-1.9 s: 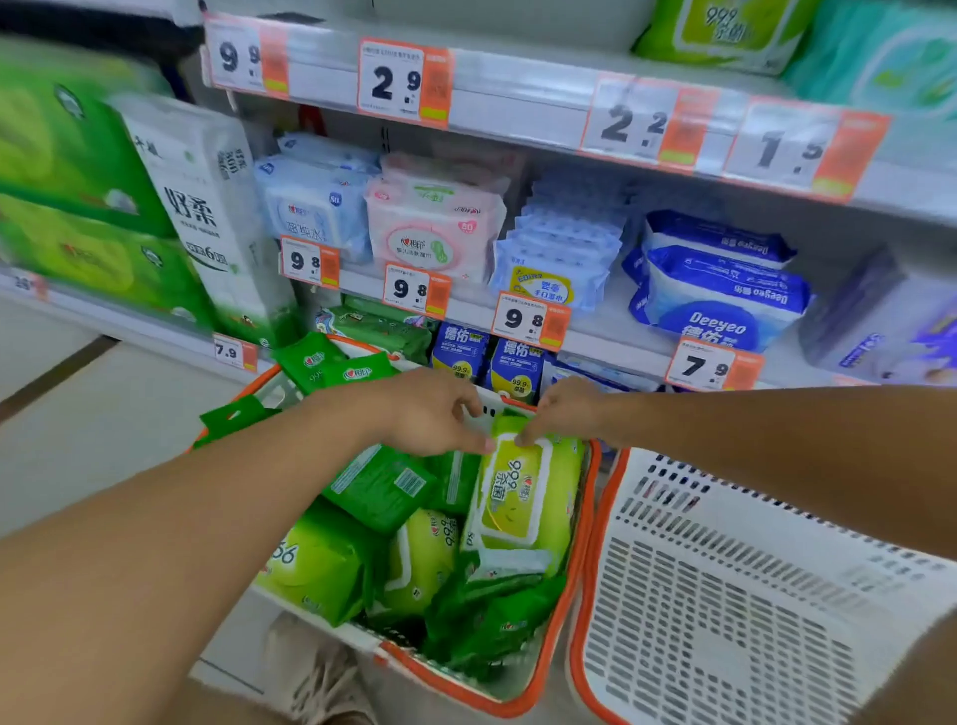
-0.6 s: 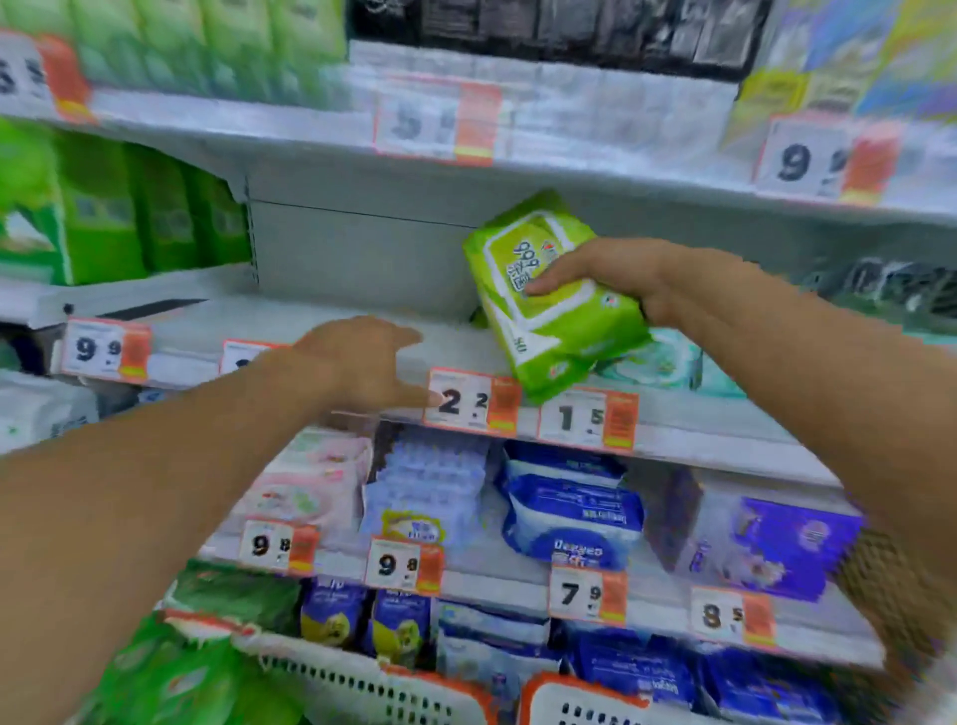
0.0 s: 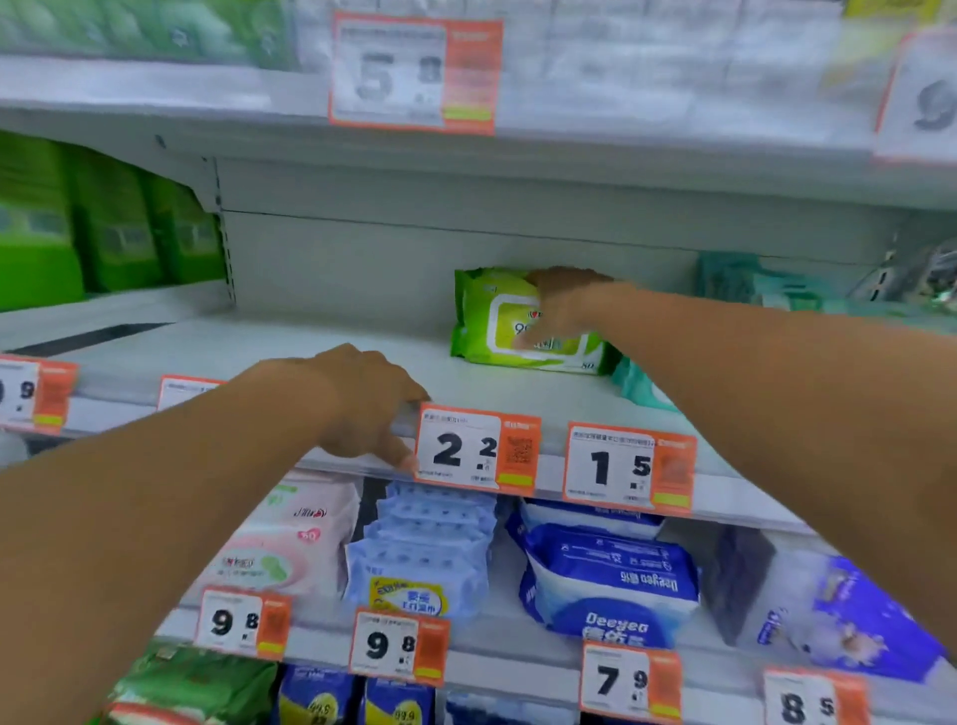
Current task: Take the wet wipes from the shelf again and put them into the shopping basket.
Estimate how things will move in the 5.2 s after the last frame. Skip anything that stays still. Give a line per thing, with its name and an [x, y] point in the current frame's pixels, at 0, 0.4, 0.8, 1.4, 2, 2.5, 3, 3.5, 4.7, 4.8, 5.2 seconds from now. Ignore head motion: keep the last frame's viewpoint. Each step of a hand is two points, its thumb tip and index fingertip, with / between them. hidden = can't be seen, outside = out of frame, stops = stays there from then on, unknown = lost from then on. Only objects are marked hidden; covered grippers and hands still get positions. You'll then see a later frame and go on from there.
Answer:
large lime-green wet wipes pack: [531, 323] [547, 320] [555, 307] stops
small dark-green wet wipes packets: outside outside outside outside outside outside outside [254, 272] [235, 271] stops
left hand: [426, 464]/[438, 405] [422, 465]/[427, 407] [385, 496]/[404, 402] outside outside outside [401, 672]/[327, 564] [205, 364]/[199, 350] [208, 399]/[191, 379] [208, 398]/[191, 381] [196, 409]/[177, 372]
right hand: [508, 348]/[531, 298] [534, 344]/[561, 299] [471, 337]/[475, 325] outside outside outside [378, 616]/[360, 566] [258, 288]/[259, 284] [233, 285]/[267, 297] [228, 287]/[266, 298] [193, 288]/[234, 280]

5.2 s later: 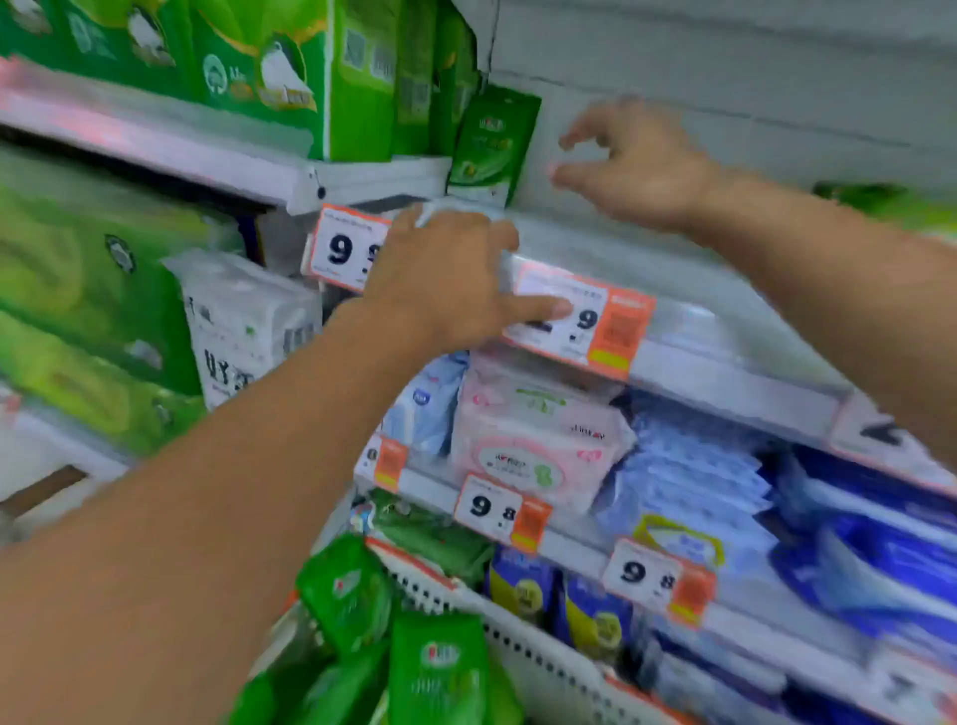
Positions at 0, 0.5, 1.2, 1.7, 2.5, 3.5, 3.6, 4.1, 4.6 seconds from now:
left hand: [574, 310]/[513, 259] outside outside/[656, 676] unknown
right hand: [539, 159]/[561, 155] outside outside unknown

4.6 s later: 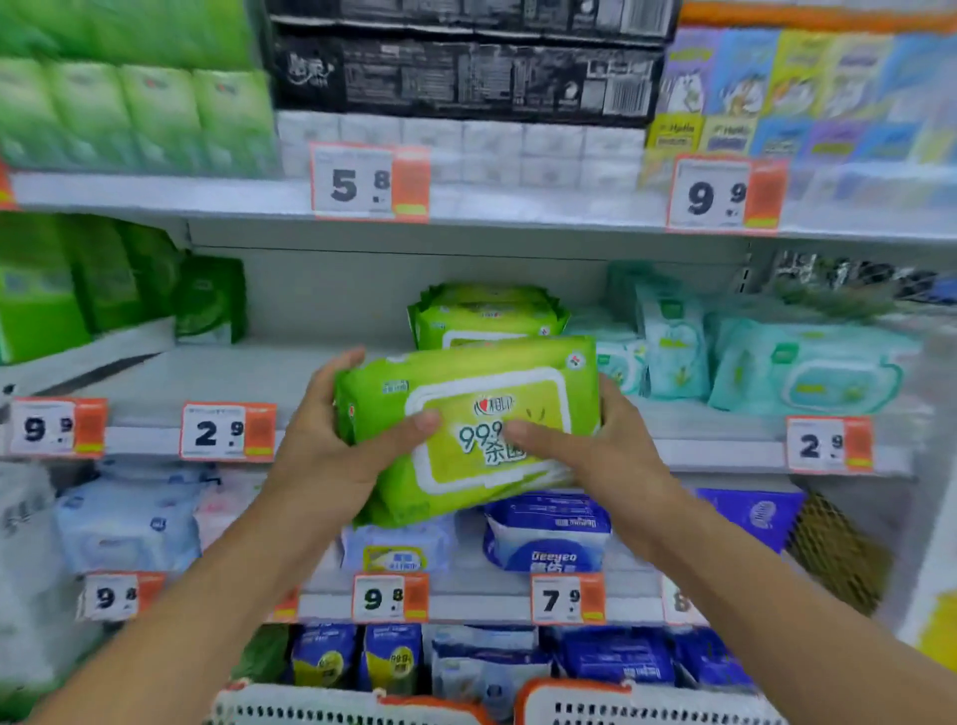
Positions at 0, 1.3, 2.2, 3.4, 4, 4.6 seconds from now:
large lime-green wet wipes pack: [471, 428] [516, 338] stops
bunch of small dark-green wet wipes packets: hidden outside outside [354, 648] [403, 628] [412, 665]
left hand: [433, 419]/[383, 351] outside outside [295, 573]/[308, 553] [326, 612]/[328, 580] [364, 597]/[386, 601]
right hand: [509, 440]/[536, 381] outside outside [432, 610]/[421, 623] [482, 550]/[475, 558] [342, 531]/[369, 544]

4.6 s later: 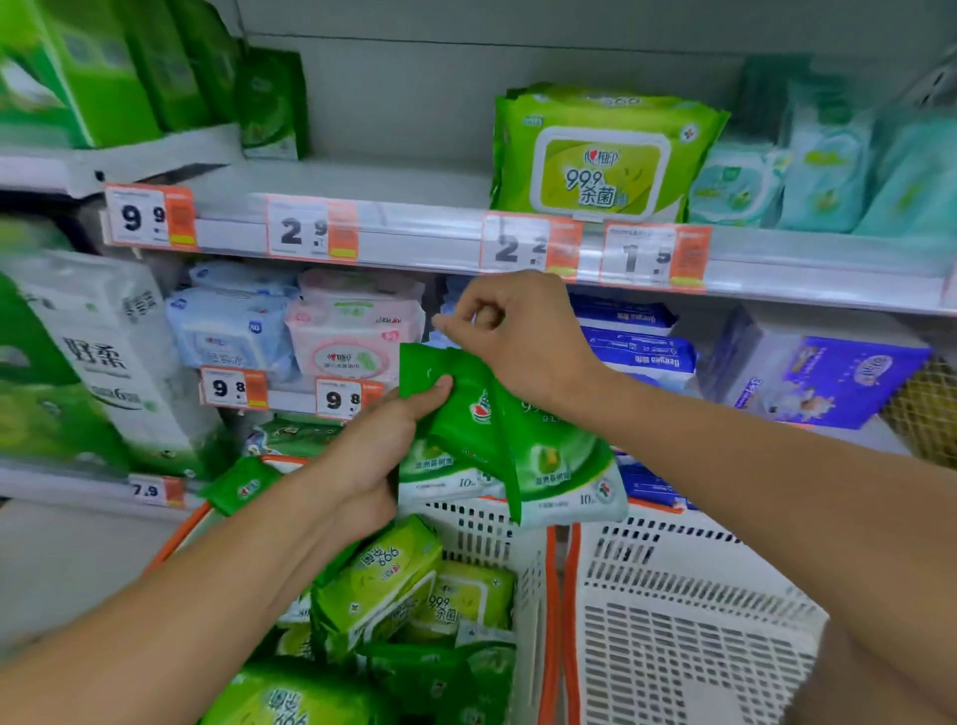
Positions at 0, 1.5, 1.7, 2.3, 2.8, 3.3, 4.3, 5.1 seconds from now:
bunch of small dark-green wet wipes packets: [508, 441] [452, 383] [437, 333] [279, 89] [260, 108] [251, 108] stops
large lime-green wet wipes pack: [377, 583] [377, 583] [377, 583] [377, 583] [377, 583] [377, 583] [427, 468] [490, 306]
left hand: [460, 383]/[476, 395] [492, 418]/[492, 382] [453, 386]/[458, 322] [266, 236]/[244, 209] [264, 234]/[245, 199] [234, 245]/[206, 195] [374, 454]/[384, 434] [414, 268]/[427, 281]
right hand: [438, 323]/[463, 338] [454, 321]/[440, 337] [404, 300]/[439, 292] [235, 109]/[297, 99] [231, 117]/[283, 124] [237, 123]/[253, 120] [408, 452]/[412, 462] [536, 231]/[501, 246]

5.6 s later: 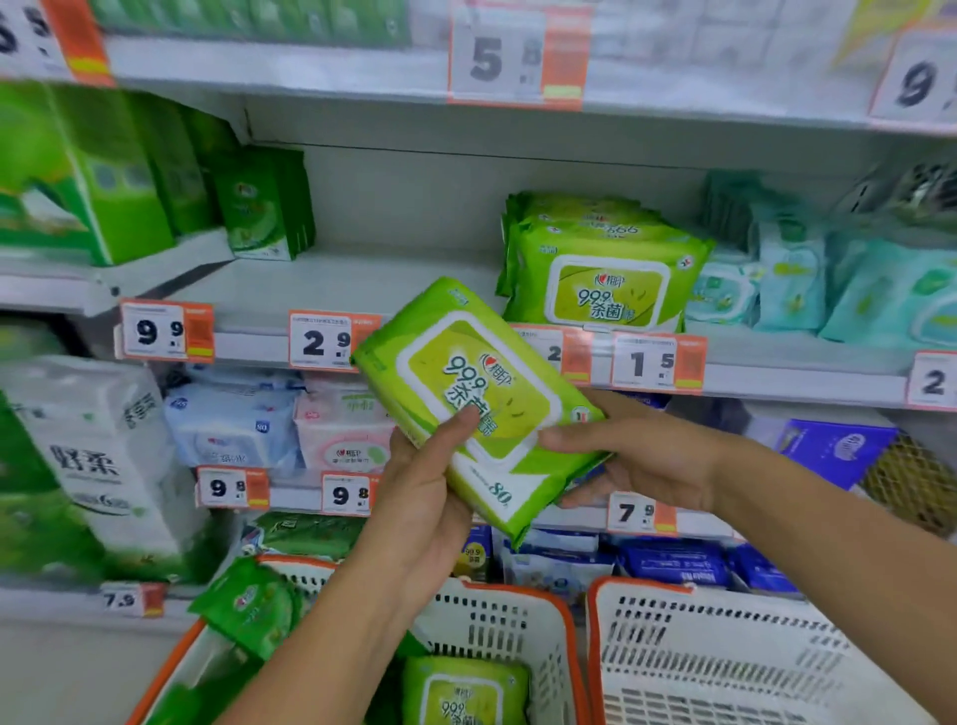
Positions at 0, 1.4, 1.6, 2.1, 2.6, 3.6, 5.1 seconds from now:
large lime-green wet wipes pack: [478, 404] [443, 229] [431, 225] hidden hidden [462, 276] hidden
large lime-green wet wipes pack: outside outside outside outside outside [485, 440] [437, 251]
left hand: [488, 416]/[466, 394] [404, 342]/[367, 339] [396, 347]/[366, 314] outside/[347, 693] outside [467, 501]/[483, 443] [372, 299]/[357, 320]
right hand: [534, 445]/[516, 416] [429, 235]/[425, 188] [412, 243]/[410, 219] outside/[438, 699] outside [523, 440]/[514, 359] [433, 282]/[394, 192]

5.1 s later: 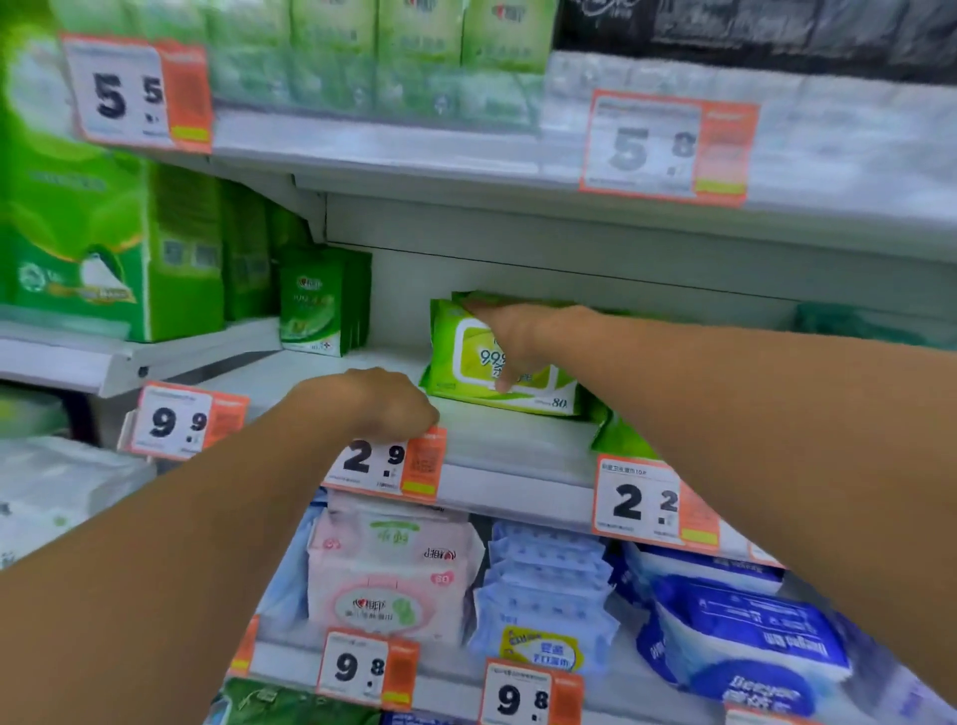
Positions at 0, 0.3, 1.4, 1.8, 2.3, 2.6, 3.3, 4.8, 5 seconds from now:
large lime-green wet wipes pack: [505, 359] [504, 348] hidden hidden hidden [612, 484] hidden hidden hidden
large lime-green wet wipes pack: hidden hidden outside outside outside outside [518, 338] hidden hidden
left hand: [433, 407]/[408, 429] [435, 407]/[411, 421] outside outside outside unknown
right hand: [500, 393]/[466, 295] [502, 380]/[479, 295] outside outside outside outside [564, 379]/[551, 271] outside outside

